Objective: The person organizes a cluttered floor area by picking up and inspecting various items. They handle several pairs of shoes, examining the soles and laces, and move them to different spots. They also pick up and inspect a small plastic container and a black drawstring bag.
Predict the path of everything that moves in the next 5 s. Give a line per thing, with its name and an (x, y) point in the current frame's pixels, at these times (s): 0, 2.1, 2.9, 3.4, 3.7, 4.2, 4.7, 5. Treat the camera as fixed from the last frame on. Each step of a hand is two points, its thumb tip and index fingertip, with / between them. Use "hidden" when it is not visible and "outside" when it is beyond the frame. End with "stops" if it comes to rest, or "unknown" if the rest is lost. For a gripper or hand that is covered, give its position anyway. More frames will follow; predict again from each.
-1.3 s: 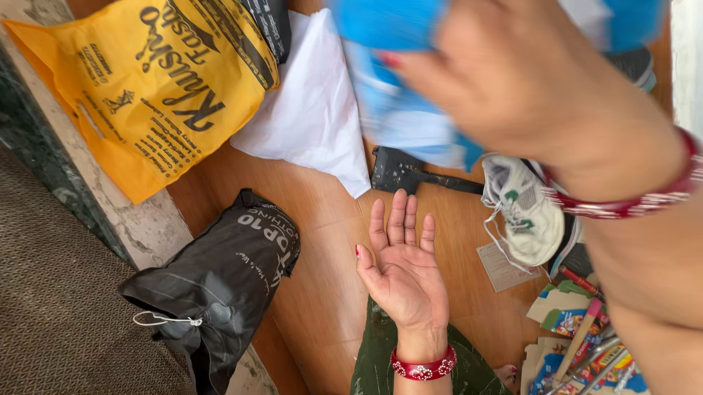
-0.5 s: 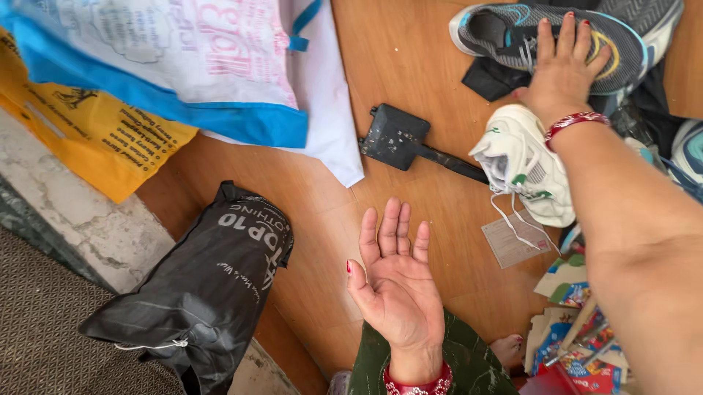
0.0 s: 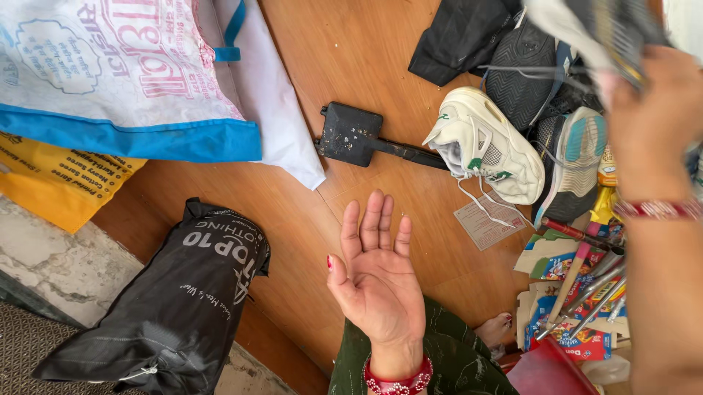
grey mesh running shoe with yellow swoosh: (599, 33) (647, 136) stops
clear glass bottle: hidden outside outside (434, 15) (409, 24) (573, 187) (650, 343) outside
left hand: (329, 254)/(357, 202) (310, 293)/(327, 230) (398, 188)/(419, 187) (419, 6)/outside (409, 29)/(424, 2) (572, 162)/(553, 118) (626, 296)/(603, 276) (628, 362)/(616, 334)
right hand: (616, 96)/(626, 77) (394, 67)/outside (552, 197)/(579, 171) (538, 201)/(547, 179) (546, 212)/(551, 195) (588, 245)/(604, 227) (621, 352)/(658, 342) outside

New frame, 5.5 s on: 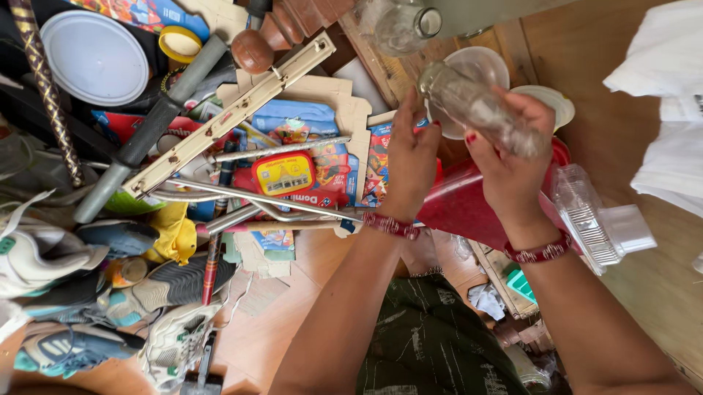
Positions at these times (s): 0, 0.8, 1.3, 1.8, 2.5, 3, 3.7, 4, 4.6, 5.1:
clear glass bottle: (481, 110) (431, 41) (425, 48) (425, 48) hidden hidden hidden hidden hidden hidden
white sneaker with green accents: (178, 342) (178, 342) (178, 342) (178, 342) (178, 342) (178, 342) (179, 312) outside outside outside
left hand: (436, 126)/(413, 91) (407, 46)/outside (420, 45)/(353, 9) (307, 129)/(278, 105) (199, 306)/(183, 301) outside outside outside outside outside
right hand: (471, 133)/(504, 101) (418, 32)/outside (438, 57)/(455, 3) (332, 116)/(327, 110) (216, 271)/(220, 268) outside (190, 309)/(186, 305) (146, 392)/(132, 387) (140, 379)/(129, 363) (141, 362)/(130, 350)

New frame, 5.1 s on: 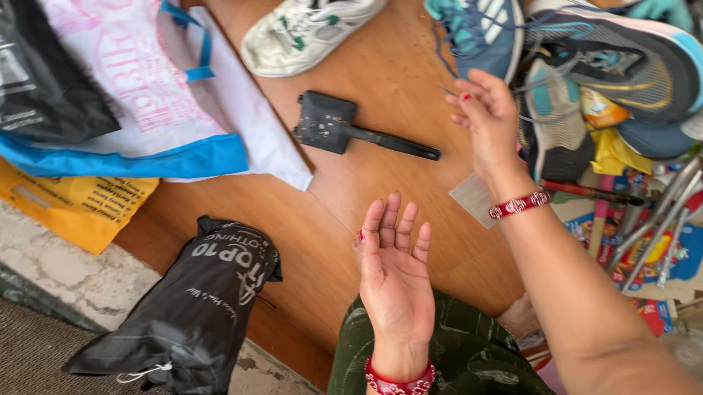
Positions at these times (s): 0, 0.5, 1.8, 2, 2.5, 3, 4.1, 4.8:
grey mesh running shoe with yellow swoosh: (558, 118) (558, 118) (551, 129) (556, 144) (650, 179) (523, 157) (283, 68) (283, 68)
blue sneaker with white stripes and teal lining: (481, 33) (481, 33) (481, 33) (481, 33) (481, 33) (481, 33) (481, 33) (490, 61)
black long-handled sandwich toaster: (335, 124) (335, 124) (335, 124) (335, 124) (335, 124) (335, 124) (339, 128) (363, 162)
left hand: (365, 232)/(383, 201) (517, 259)/(527, 237) (542, 154)/(505, 143) (547, 177)/(509, 162) (594, 229)/(561, 202) (489, 299)/(459, 240) (277, 259)/(309, 214) (332, 243)/(359, 202)
right hand: (468, 98)/(473, 75) (664, 304)/(658, 289) (594, 260)/(590, 250) (585, 261)/(621, 241) (563, 270)/(643, 242) (547, 221)/(567, 201) (389, 156)/(388, 134) (483, 69)/(533, 59)

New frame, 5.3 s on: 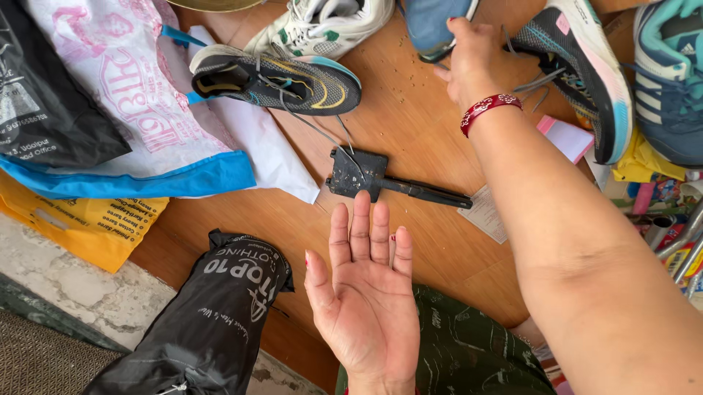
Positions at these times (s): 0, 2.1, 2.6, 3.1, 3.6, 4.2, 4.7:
grey mesh running shoe with yellow swoosh: (577, 77) (577, 77) (577, 77) (550, 77) outside hidden hidden
blue sneaker with white stripes and teal lining: (436, 24) hidden outside stops
left hand: (306, 254)/(342, 205) (253, 275)/(300, 205) (422, 293)/(443, 217) (591, 134)/(545, 122) outside unknown
right hand: (454, 19)/(462, 22) outside (666, 262)/(664, 242) outside outside unknown

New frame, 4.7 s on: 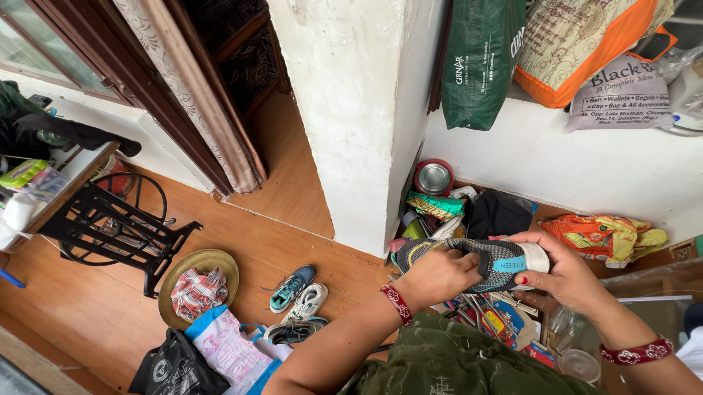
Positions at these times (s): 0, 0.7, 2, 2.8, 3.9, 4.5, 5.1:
grey mesh running shoe with yellow swoosh: (472, 263) (548, 244) (487, 190) (586, 271) (672, 331) (691, 343) (702, 334)
left hand: (466, 277)/(471, 274) (529, 239)/(544, 239) (450, 182)/(453, 184) (549, 259)/(554, 248) (658, 315)/(654, 308) (653, 315)/(636, 322) (651, 298)/(633, 295)
right hand: (517, 277)/(511, 244) (594, 265)/(576, 212) (552, 225)/(573, 194) (690, 304)/(697, 279) outside outside (650, 348)/outside

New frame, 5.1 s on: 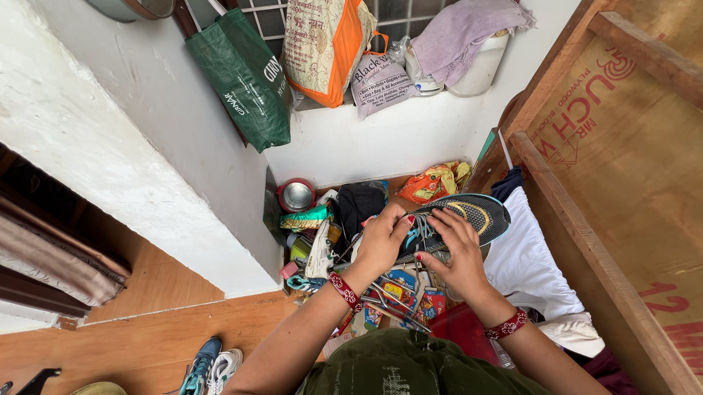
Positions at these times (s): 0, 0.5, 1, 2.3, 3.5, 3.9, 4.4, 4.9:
grey mesh running shoe with yellow swoosh: (439, 227) (421, 222) (407, 242) (258, 293) (232, 332) stops
grey mesh running shoe with yellow swoosh: hidden hidden outside outside outside outside (196, 334) (122, 259)
left hand: (406, 220)/(400, 223) (377, 207)/(378, 217) (354, 216)/(356, 221) (220, 341)/(214, 331) outside/(240, 392) (234, 385)/(232, 381) (190, 365)/(164, 370) (207, 290)/(220, 291)
right hand: (419, 254)/(429, 218) (451, 249)/(472, 221) (438, 260)/(454, 190) (276, 278)/(279, 273) (276, 355)/(284, 342) (263, 394)/(267, 389) (301, 313)/(300, 312) (264, 274)/(275, 241)

